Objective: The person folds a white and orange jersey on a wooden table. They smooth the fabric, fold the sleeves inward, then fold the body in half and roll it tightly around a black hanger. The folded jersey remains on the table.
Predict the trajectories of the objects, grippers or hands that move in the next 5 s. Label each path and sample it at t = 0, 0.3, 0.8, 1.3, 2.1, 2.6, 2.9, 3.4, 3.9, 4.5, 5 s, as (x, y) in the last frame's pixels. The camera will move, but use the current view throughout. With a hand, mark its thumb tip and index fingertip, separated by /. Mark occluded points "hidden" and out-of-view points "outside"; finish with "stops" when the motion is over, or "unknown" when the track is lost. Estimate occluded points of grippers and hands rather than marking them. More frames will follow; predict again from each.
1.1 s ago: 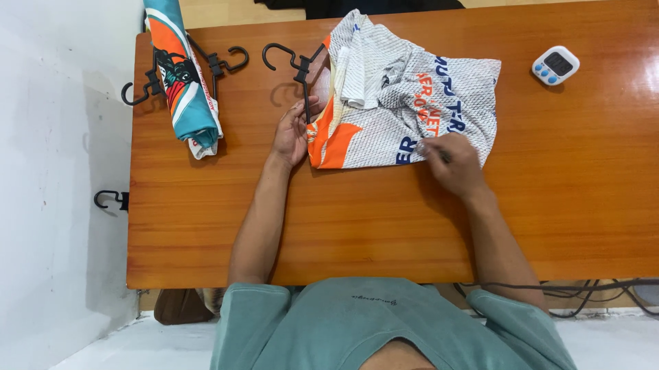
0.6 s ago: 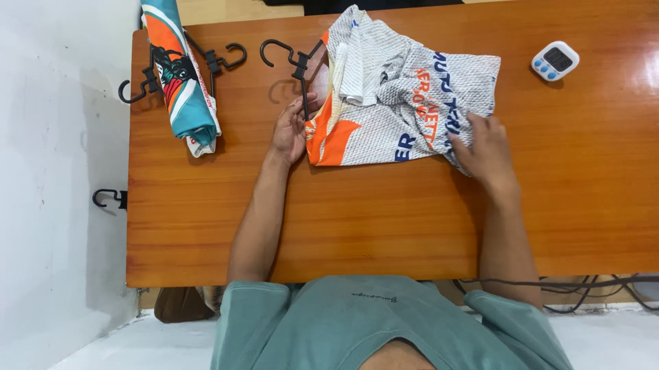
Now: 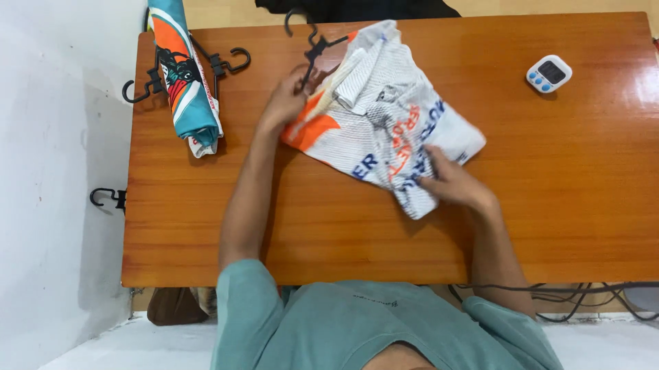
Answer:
white and orange jersey: (383, 118) (358, 136) (362, 133) (366, 127) (362, 134) stops
black plastic hanger: (316, 49) (346, 35) (352, 30) (352, 30) (357, 36) (356, 42) (357, 41) (357, 41) (357, 41) (357, 41) (355, 46)
left hand: (315, 85)/(319, 77) (311, 54)/(318, 48) (297, 62)/(292, 64) (305, 48)/(300, 50) (315, 52)/(321, 50) (322, 50)/(321, 50) (278, 65)/(277, 70) (287, 78)/(287, 63) (354, 199)/(354, 173) (303, 213)/(313, 204) (311, 204)/(313, 208)
right hand: (419, 179)/(423, 145) (397, 233)/(367, 207) (433, 137)/(431, 132) (434, 120)/(433, 119) (433, 65)/(431, 60) (432, 68)/(429, 64) (432, 63)/(432, 59) (443, 64)/(440, 61) (372, 194)/(368, 166) (405, 228)/(400, 205) (408, 205)/(409, 209)

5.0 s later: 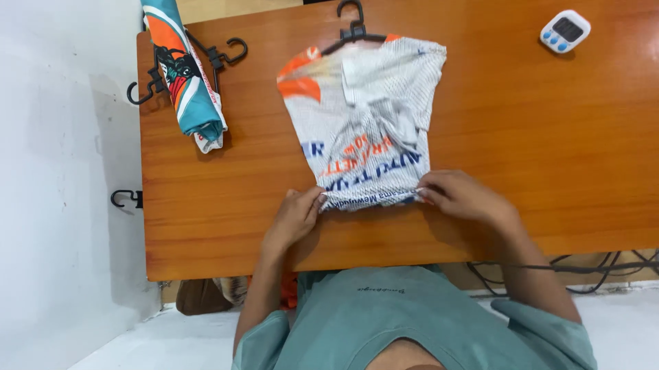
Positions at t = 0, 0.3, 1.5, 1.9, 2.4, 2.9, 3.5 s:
white and orange jersey: (366, 125) (368, 131) (368, 125) (365, 122) (364, 116) (363, 112) (368, 118)
black plastic hanger: (352, 33) (351, 55) (350, 58) (350, 58) (350, 58) (350, 58) (353, 71)
left hand: (321, 201)/(324, 204) (321, 168)/(322, 169) (330, 170)/(323, 173) (362, 186)/(355, 163) (354, 145)/(352, 135) (348, 138)/(341, 125) (337, 132)/(327, 134)
right hand: (421, 194)/(422, 198) (431, 149)/(433, 144) (394, 192)/(392, 170) (403, 171)/(392, 159) (358, 178)/(355, 147) (393, 157)/(396, 126) (420, 116)/(420, 106)

